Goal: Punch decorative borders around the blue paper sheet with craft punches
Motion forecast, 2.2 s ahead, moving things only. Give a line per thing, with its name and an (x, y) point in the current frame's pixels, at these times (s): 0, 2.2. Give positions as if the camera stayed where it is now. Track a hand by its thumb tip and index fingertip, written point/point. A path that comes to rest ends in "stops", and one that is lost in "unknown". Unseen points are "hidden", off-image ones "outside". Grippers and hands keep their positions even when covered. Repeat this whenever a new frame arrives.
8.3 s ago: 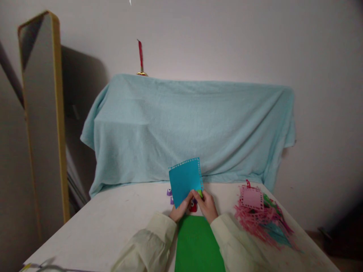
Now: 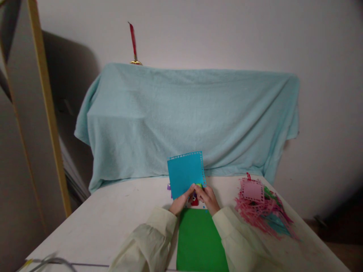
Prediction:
blue paper sheet: (186, 173) (177, 171)
right hand: (196, 186)/(200, 195) (200, 182)/(194, 190)

